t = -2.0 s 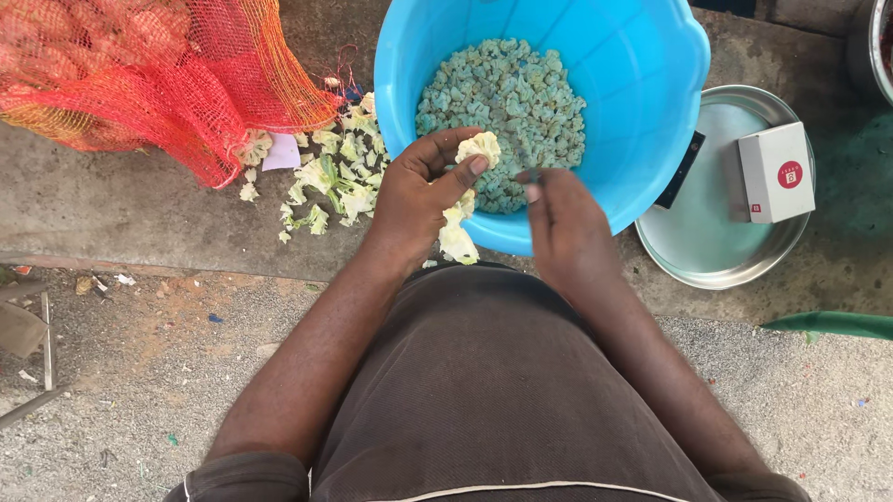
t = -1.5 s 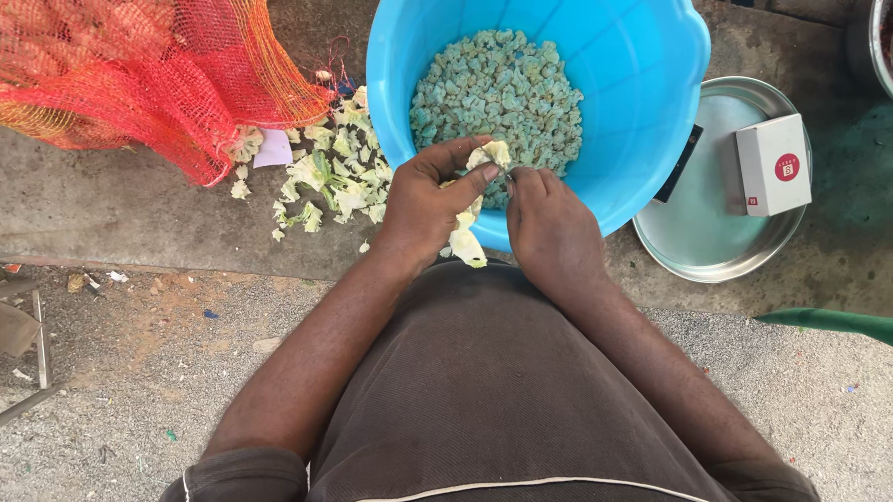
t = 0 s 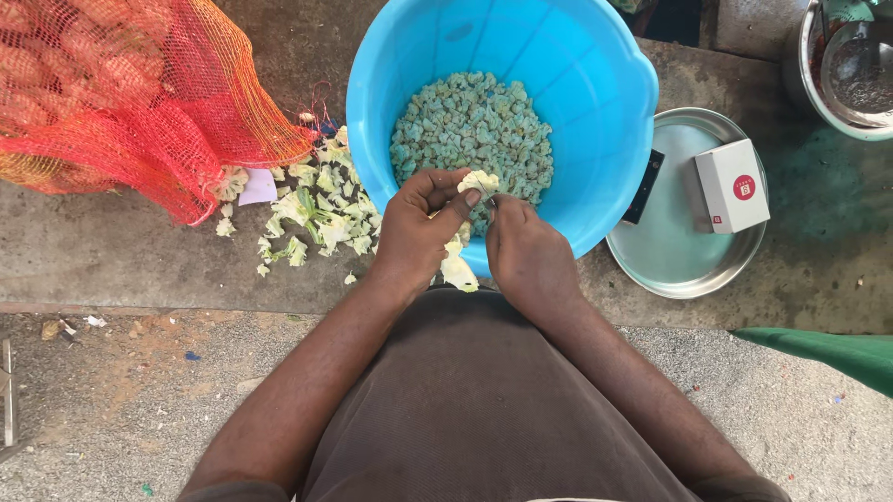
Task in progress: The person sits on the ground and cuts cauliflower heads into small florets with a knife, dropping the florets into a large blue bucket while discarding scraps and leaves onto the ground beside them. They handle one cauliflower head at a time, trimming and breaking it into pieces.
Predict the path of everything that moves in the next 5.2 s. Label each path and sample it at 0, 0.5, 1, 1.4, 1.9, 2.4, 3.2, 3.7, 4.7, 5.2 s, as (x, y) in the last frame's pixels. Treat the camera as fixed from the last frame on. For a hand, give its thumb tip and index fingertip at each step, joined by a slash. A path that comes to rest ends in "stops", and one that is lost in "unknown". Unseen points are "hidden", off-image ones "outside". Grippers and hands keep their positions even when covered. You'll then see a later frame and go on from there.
knife with blue and lilac handle: (491, 201) (524, 172) (481, 187) (509, 187) (517, 207) (527, 182) (467, 199) (379, 200) (349, 275) (334, 277)
cauliflower piece with pale stalk: (463, 226) (455, 232) (462, 230) (459, 237) (459, 186) (492, 197) (448, 215) (368, 201) (297, 241) (282, 250)
left hand: (475, 198)/(472, 179) (466, 193)/(472, 173) (468, 193)/(470, 174) (467, 186)/(484, 172) (438, 159)/(460, 156) (468, 196)/(485, 166) (435, 221)/(446, 170) (354, 210)/(362, 177) (294, 252)/(285, 225) (271, 260)/(269, 235)
right hand: (495, 223)/(501, 208) (516, 201)/(503, 204) (486, 220)/(490, 206) (506, 198)/(488, 205) (510, 218)/(498, 219) (502, 210)/(506, 186) (479, 225)/(484, 221) (384, 212)/(405, 241) (342, 294)/(324, 280) (298, 253)/(310, 289)

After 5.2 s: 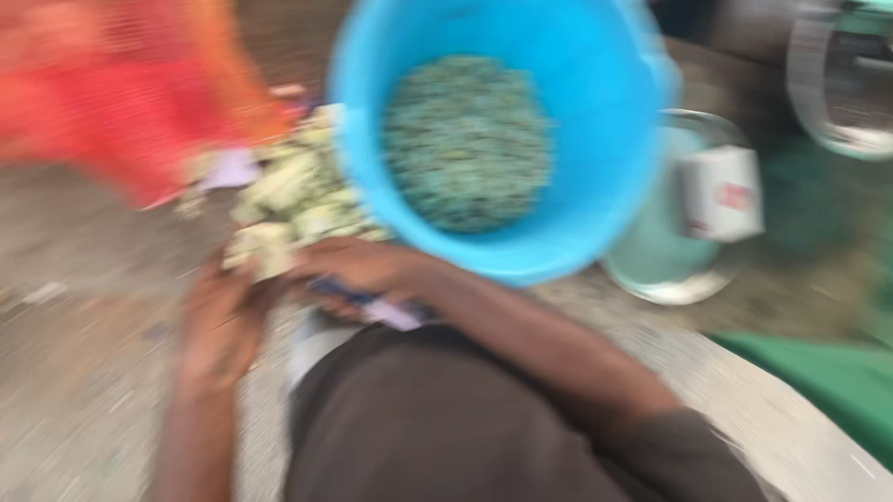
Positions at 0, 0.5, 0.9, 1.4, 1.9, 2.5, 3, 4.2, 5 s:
knife with blue and lilac handle: (321, 284) (430, 198) (523, 197) (530, 212) (555, 195) (486, 235) (523, 232) (548, 172) (501, 200)
cauliflower piece with pale stalk: (261, 248) (375, 225) (455, 196) (468, 222) (455, 209) (470, 203) (464, 219) (497, 230) (470, 213)
left hand: (249, 260)/(247, 230) (369, 260)/(364, 202) (446, 226)/(447, 169) (462, 240)/(468, 196) (451, 220)/(447, 180) (469, 225)/(465, 173) (462, 231)/(460, 193) (490, 232)/(498, 194) (477, 228)/(480, 184)
right hand: (281, 258)/(294, 297) (408, 251)/(411, 198) (470, 225)/(502, 207) (488, 248)/(506, 204) (519, 224)/(533, 213) (487, 259)/(494, 253) (493, 261)/(506, 252) (515, 217)/(516, 202) (514, 221)/(507, 243)

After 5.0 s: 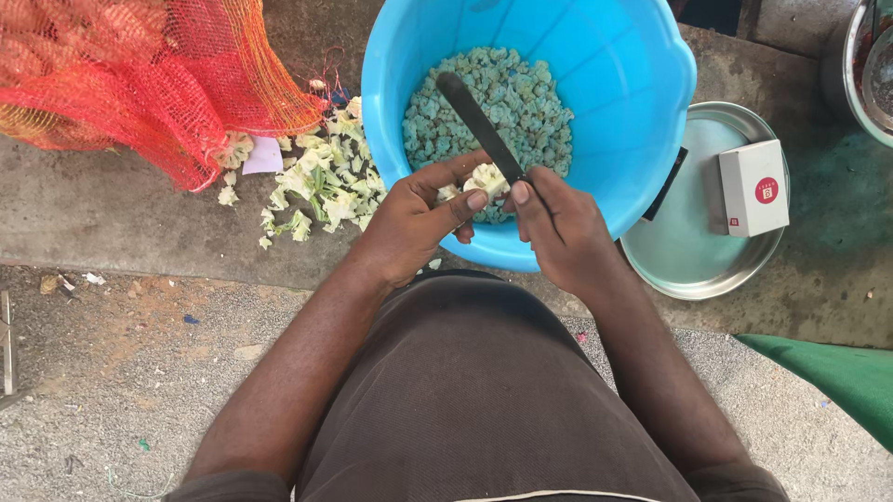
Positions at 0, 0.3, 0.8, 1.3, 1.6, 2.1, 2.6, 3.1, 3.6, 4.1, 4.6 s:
knife with blue and lilac handle: (511, 170) (472, 163) (334, 185) (365, 168) (352, 153) (500, 171) (520, 164) (534, 145) (488, 170) (482, 167) (546, 176)
cauliflower piece with pale stalk: (481, 183) (456, 178) (301, 205) (310, 192) (293, 200) (432, 145) (486, 173) (449, 145) (473, 160) (475, 171) (456, 174)
left hand: (487, 194)/(492, 157) (464, 190)/(467, 156) (301, 214)/(294, 177) (318, 214)/(302, 171) (301, 217)/(289, 174) (448, 158)/(437, 129) (488, 180)/(492, 158) (454, 149)/(454, 128) (476, 166)/(476, 152) (489, 176)/(487, 160) (450, 144)/(466, 139)
right hand: (522, 189)/(516, 213) (482, 189)/(473, 217) (355, 200)/(376, 221) (344, 199)/(370, 171) (332, 188)/(364, 174) (461, 186)/(500, 166) (497, 193)/(504, 151) (518, 165)/(521, 156) (489, 191)/(502, 193) (489, 193)/(490, 193) (535, 183)/(531, 192)

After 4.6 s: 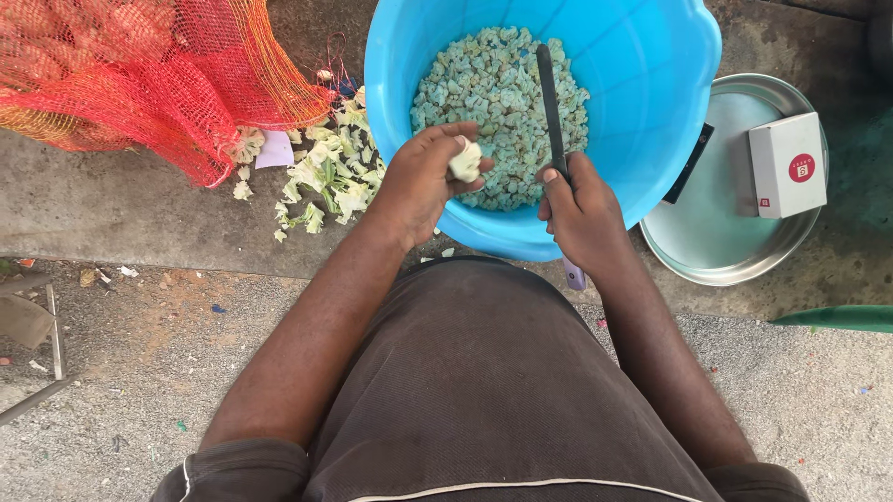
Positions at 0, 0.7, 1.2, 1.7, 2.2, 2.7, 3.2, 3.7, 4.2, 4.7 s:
knife with blue and lilac handle: (560, 162) (531, 149) (503, 138) (409, 171) (443, 154) (568, 183) (572, 175) (523, 159) (561, 144) (515, 166)
cauliflower piece with pale stalk: (466, 162) (496, 136) (482, 133) (341, 161) (407, 161) (535, 166) (501, 137) (507, 132) (505, 161) (502, 143)
left hand: (458, 131)/(476, 125) (489, 145)/(501, 111) (485, 148)/(489, 99) (348, 178)/(339, 129) (414, 185)/(403, 129) (539, 179)/(541, 131) (515, 149)/(509, 113) (512, 148)/(513, 110) (508, 168)/(520, 143) (496, 146)/(500, 124)
right hand: (547, 170)/(544, 179) (534, 168)/(514, 191) (503, 157)/(487, 169) (422, 163)/(418, 211) (423, 180)/(427, 130) (541, 190)/(570, 160) (530, 177)/(565, 162) (529, 189)/(536, 167) (550, 167)/(538, 175) (523, 193)/(528, 176)

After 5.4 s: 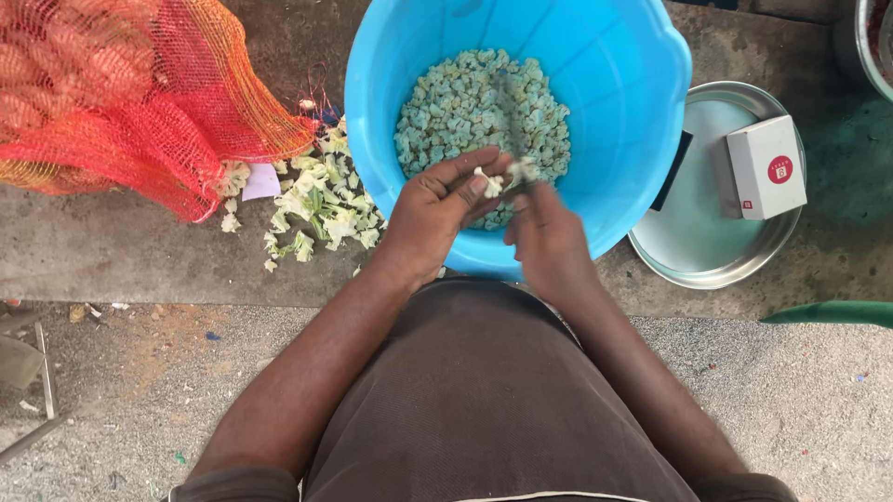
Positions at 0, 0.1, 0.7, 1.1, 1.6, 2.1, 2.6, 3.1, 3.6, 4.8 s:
knife with blue and lilac handle: (520, 170) (546, 179) (629, 200) (623, 200) (625, 189) (627, 198) (628, 194) (561, 191) (465, 235) (436, 198)
round cauliflower chunk: (232, 177) (232, 177) (232, 177) (232, 177) (232, 177) (219, 167) (273, 238) (366, 221) (413, 219) (431, 188)
left hand: (481, 182)/(494, 154) (478, 175)/(486, 139) (248, 124)/(247, 102) (350, 201)/(321, 165) (309, 186)/(306, 179) (234, 156)/(182, 134) (275, 260)/(228, 219) (342, 238)/(346, 190) (389, 209)/(420, 169) (402, 143)/(432, 149)
right hand: (518, 202)/(518, 204) (537, 193)/(532, 184) (624, 194)/(601, 192) (620, 198)/(599, 194) (617, 180)/(600, 182) (622, 190)/(603, 186) (622, 183)/(603, 181) (569, 204)/(540, 204) (470, 257)/(484, 259) (444, 233)/(457, 232)

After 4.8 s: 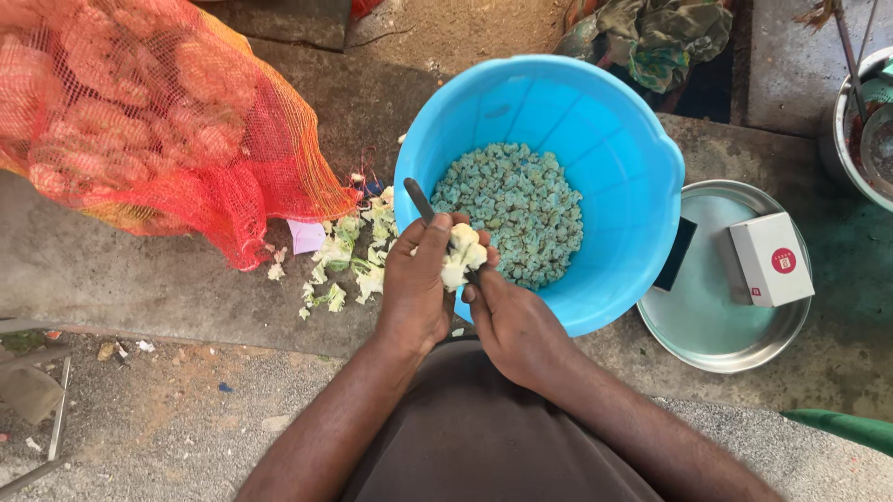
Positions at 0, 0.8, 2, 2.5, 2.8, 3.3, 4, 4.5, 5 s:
knife with blue and lilac handle: (465, 262) (497, 284) (549, 254) (561, 243) (575, 238) (562, 240) (524, 253) (538, 264) (593, 229)
round cauliflower chunk: (459, 255) (472, 261) (499, 252) (515, 254) (515, 260) (500, 263) (495, 255) (496, 275) (484, 252)
left hand: (441, 216)/(464, 222) (412, 225)/(474, 232) (464, 215)/(499, 231) (490, 212)/(520, 235) (484, 210)/(521, 236) (463, 212)/(505, 239) (498, 244)/(505, 232) (499, 258)/(508, 256) (462, 235)/(492, 217)
right hand: (470, 293)/(480, 293) (493, 300)/(505, 293) (504, 286)/(517, 255) (529, 275)/(530, 256) (536, 270)/(539, 260) (526, 273)/(528, 264) (512, 281)/(524, 249) (509, 282)/(513, 268) (566, 239)/(548, 246)

